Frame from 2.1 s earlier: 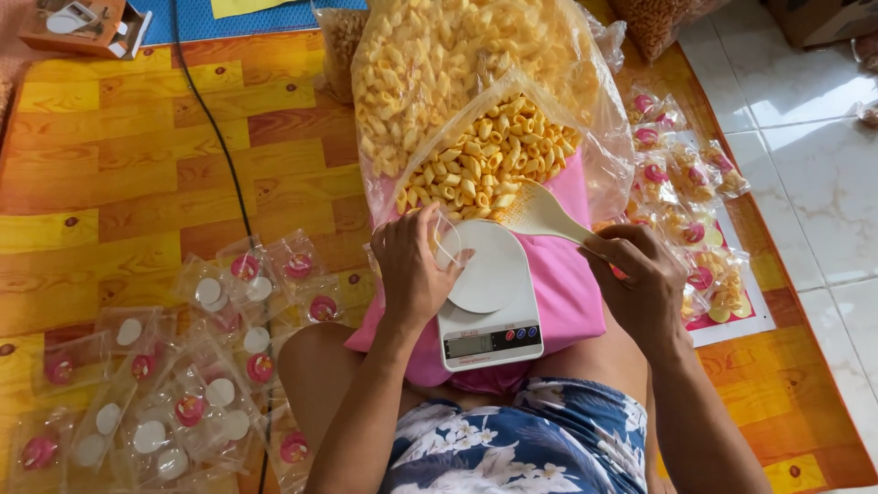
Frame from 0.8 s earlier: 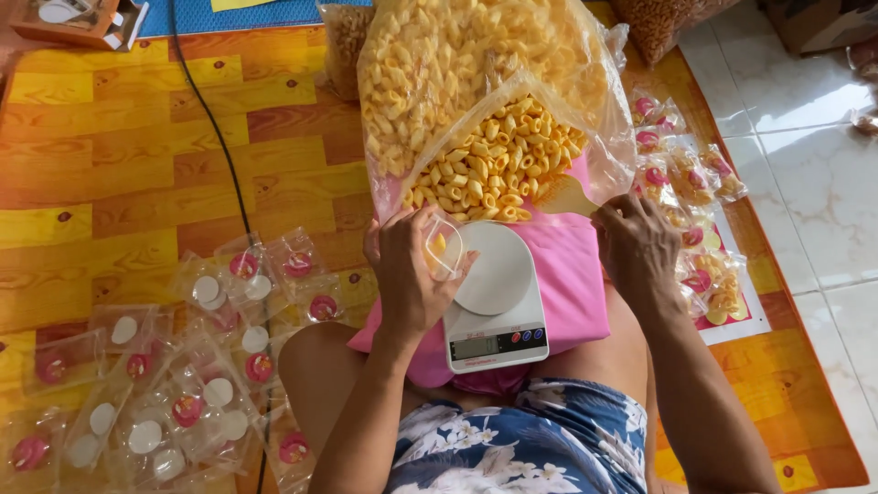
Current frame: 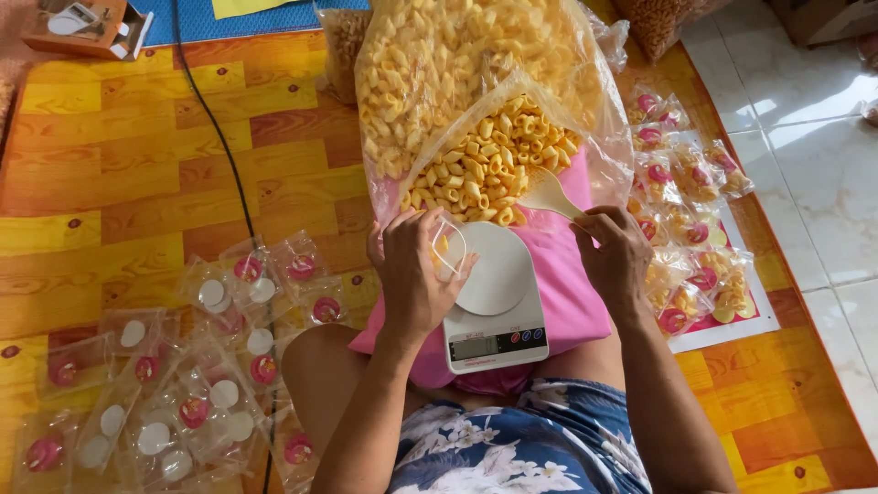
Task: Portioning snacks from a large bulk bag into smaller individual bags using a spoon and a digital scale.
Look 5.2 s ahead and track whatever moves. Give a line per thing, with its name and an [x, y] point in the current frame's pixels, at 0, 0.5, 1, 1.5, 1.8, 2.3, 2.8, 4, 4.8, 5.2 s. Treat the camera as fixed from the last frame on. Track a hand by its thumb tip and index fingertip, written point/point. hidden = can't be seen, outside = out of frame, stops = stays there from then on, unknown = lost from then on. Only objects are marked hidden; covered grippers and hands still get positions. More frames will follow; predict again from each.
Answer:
white plastic spoon: [551, 196] [559, 206] [509, 225] [566, 177] [550, 196] [555, 195] [538, 215] [563, 187] [548, 191] [560, 195]
small clear zip bag with pink sticker: [442, 250] [442, 241] [444, 227] [440, 236] [435, 241] [438, 240] [447, 225] [444, 226] [416, 239] [419, 233]
left hand: [480, 259]/[440, 210] [480, 252]/[440, 204] [481, 241]/[433, 190] [475, 234]/[442, 203] [476, 240]/[430, 201] [479, 245]/[429, 197] [481, 239]/[442, 188] [463, 227]/[439, 193] [440, 244]/[418, 195] [461, 244]/[415, 191]
right hand: [572, 225]/[576, 221] [583, 244]/[598, 235] [553, 258]/[550, 261] [594, 209]/[597, 211] [572, 223]/[573, 225] [575, 224]/[580, 221] [579, 245]/[587, 239] [599, 204]/[608, 209] [574, 217]/[581, 215] [588, 227]/[600, 220]

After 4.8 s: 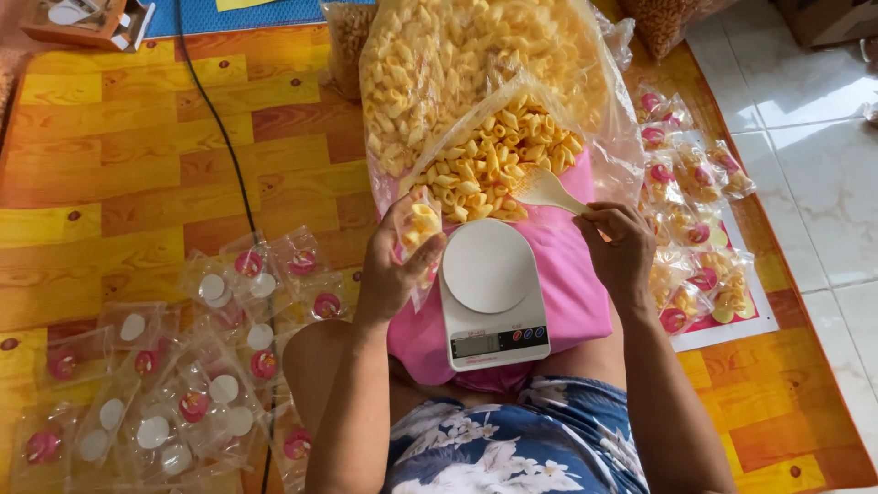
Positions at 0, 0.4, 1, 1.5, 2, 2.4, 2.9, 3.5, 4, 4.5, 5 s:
white plastic spoon: [551, 192] [564, 196] [533, 216] [550, 169] [533, 178] [542, 178] stops
small clear zip bag with pink sticker: [420, 237] [423, 232] [450, 210] [473, 159] [481, 193] [493, 203] [491, 243] [488, 233] [491, 238] [486, 244] [474, 274]
left hand: [444, 242]/[423, 195] [464, 243]/[420, 190] [485, 221]/[439, 174] [500, 177]/[460, 125] [531, 205]/[469, 150] [559, 241]/[471, 163] [499, 210]/[492, 195] [496, 206]/[493, 193] [514, 249]/[489, 209] [515, 260]/[482, 217] [478, 270]/[461, 230]
right hand: [577, 218]/[584, 217] [591, 228]/[603, 221] [573, 233]/[574, 246] [586, 188]/[590, 193] [538, 207]/[559, 174] [460, 265]/[491, 197] [502, 213]/[519, 234] [522, 177]/[522, 164] [513, 211]/[518, 207] [506, 225]/[509, 216] [506, 255]/[502, 212]

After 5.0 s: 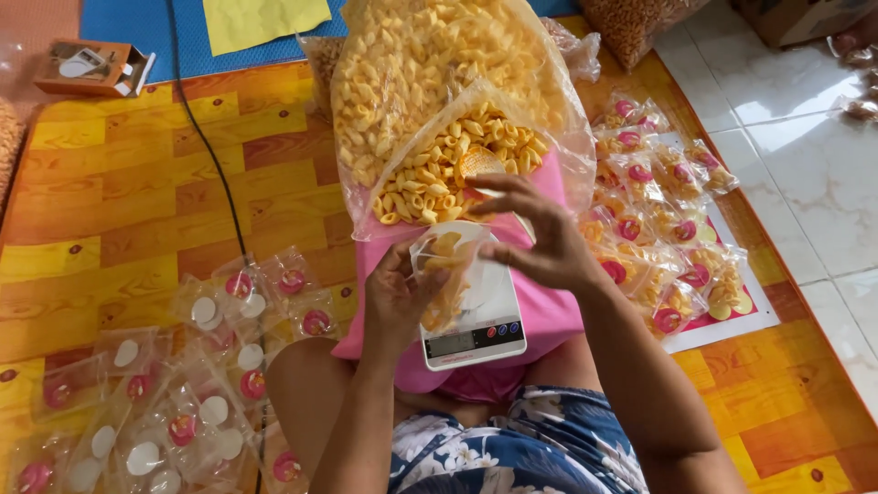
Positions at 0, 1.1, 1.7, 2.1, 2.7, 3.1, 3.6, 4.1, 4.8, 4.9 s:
small clear zip bag with pink sticker: [446, 276] [452, 360] [483, 341] [498, 318] [481, 338] [482, 342] [484, 349] [486, 352] [514, 337] [519, 348]
left hand: [450, 273]/[434, 238] [449, 330]/[461, 303] [342, 351]/[318, 352] [308, 303]/[303, 297] [496, 369]/[486, 308] [506, 373]/[490, 318] [470, 357]/[472, 342] [476, 362]/[472, 349] [491, 344]/[499, 323] [494, 342]/[516, 337]
right hand: [471, 255]/[465, 216] [472, 350]/[461, 343] [513, 333]/[510, 328] [538, 318]/[537, 310] [504, 364]/[493, 332] [497, 347]/[478, 334] [510, 357]/[507, 324] [517, 349]/[515, 346] [588, 306]/[565, 283] [598, 297]/[563, 273]

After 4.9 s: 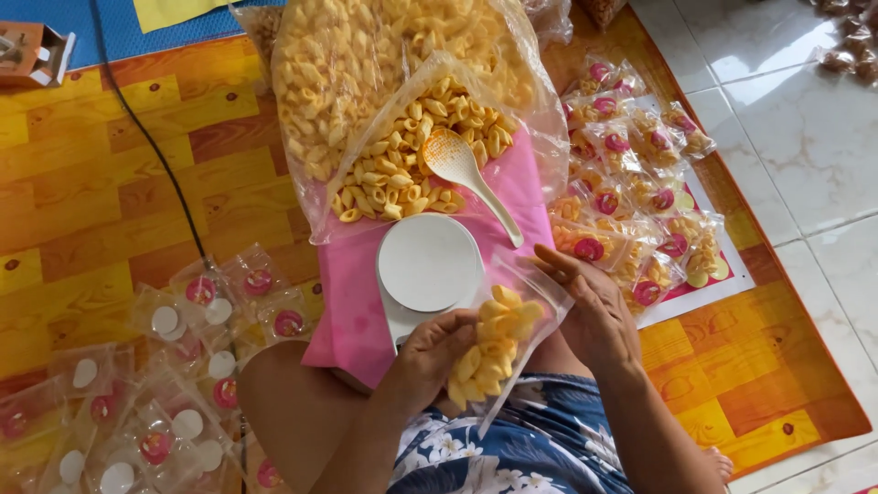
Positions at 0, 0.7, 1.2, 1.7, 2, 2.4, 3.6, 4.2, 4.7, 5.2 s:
small clear zip bag with pink sticker: [498, 342] [486, 275] [436, 250] [429, 241] [429, 241] [429, 241] [429, 241] [610, 249] [597, 237] [558, 266]
small clear zip bag with pink sticker: [257, 281] [257, 281] [257, 281] [257, 281] [257, 281] [257, 281] [257, 281] [274, 271] [236, 267] [314, 358]
left hand: [472, 332]/[495, 324] [435, 314]/[431, 285] [392, 260]/[375, 235] [350, 250]/[353, 240] [338, 252]/[342, 246] [332, 255]/[334, 248] [292, 316]/[273, 306] [311, 299]/[272, 285] [239, 300]/[217, 285] [343, 416]/[388, 322]
right hand: [579, 279]/[542, 254] [554, 259]/[555, 266] [504, 243]/[507, 271] [534, 244]/[524, 269] [535, 242]/[524, 268] [533, 245]/[522, 269] [504, 266]/[510, 260] [677, 271]/[680, 247] [635, 261]/[637, 244] [453, 310]/[439, 249]

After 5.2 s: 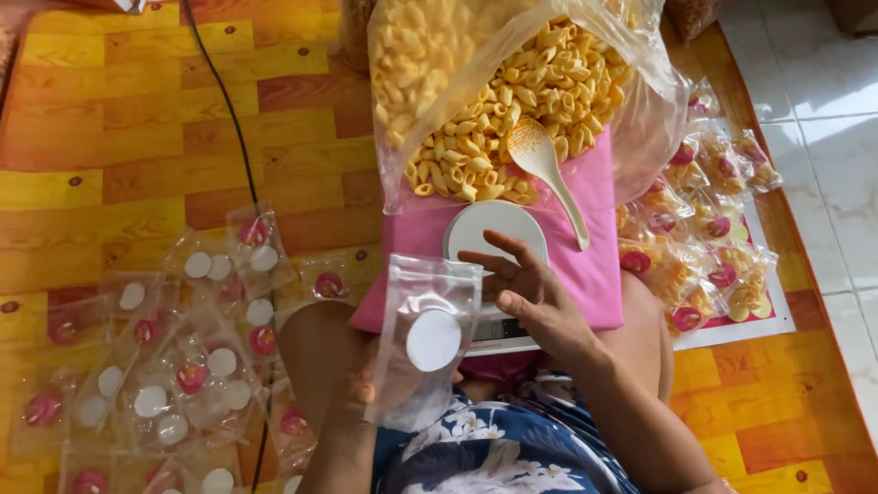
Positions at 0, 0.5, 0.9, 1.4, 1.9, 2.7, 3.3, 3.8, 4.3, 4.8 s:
white plastic spoon: [543, 163] [543, 163] [543, 163] [543, 163] [543, 163] [543, 163] [519, 150] [468, 178] [541, 168] [522, 144]
small clear zip bag with pink sticker: [428, 340] [416, 379] [420, 375] [397, 363] [380, 371] [396, 362] [395, 365] [410, 363] [426, 255] [440, 137]
left hand: [376, 395]/[425, 304] [425, 394]/[476, 289] [484, 417]/[474, 285] [502, 391]/[474, 286] [458, 339]/[470, 293] [451, 332]/[441, 296] [465, 348]/[436, 304] [462, 341]/[427, 293] [471, 258]/[439, 214] [480, 138]/[443, 117]
right hand: [500, 300]/[484, 234] [474, 335]/[467, 316] [484, 355]/[481, 353] [480, 380]/[469, 369] [476, 408]/[454, 360] [530, 256]/[528, 233] [550, 190]/[549, 168] [517, 189]/[506, 179] [582, 189]/[577, 189] [546, 172]/[539, 161]

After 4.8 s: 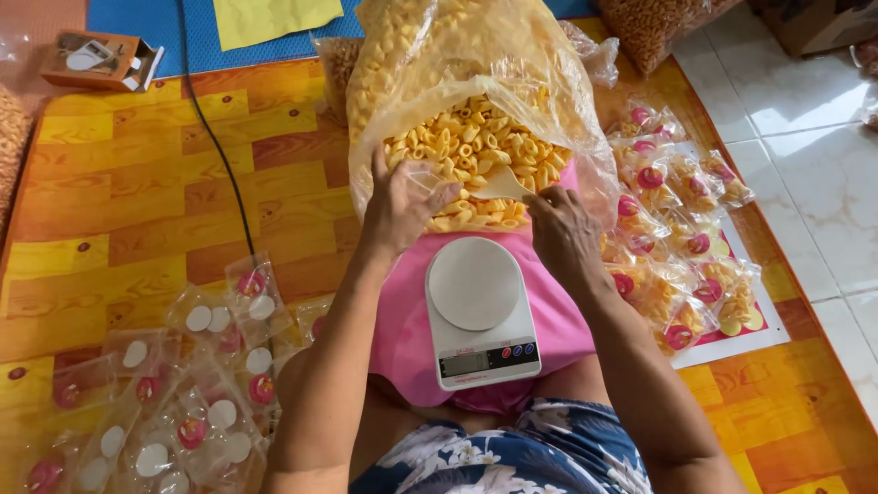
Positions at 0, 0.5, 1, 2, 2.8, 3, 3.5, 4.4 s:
white plastic spoon: [508, 187] [521, 203] [519, 206] [571, 184] [561, 197] [553, 190] [523, 182] [537, 170]
small clear zip bag with pink sticker: [418, 188] [431, 227] [428, 223] [437, 219] [460, 208] [462, 205] [465, 189] [468, 190]
left hand: [464, 184]/[432, 166] [470, 239]/[437, 203] [467, 236]/[438, 189] [479, 234]/[439, 182] [494, 228]/[460, 174] [498, 223]/[462, 173] [509, 204]/[453, 161] [509, 207]/[459, 159]
right hand: [532, 211]/[525, 202] [564, 221]/[559, 218] [563, 222]/[558, 217] [601, 207]/[595, 200] [595, 222]/[593, 215] [587, 219]/[585, 213] [557, 216]/[552, 216] [584, 211]/[576, 216]

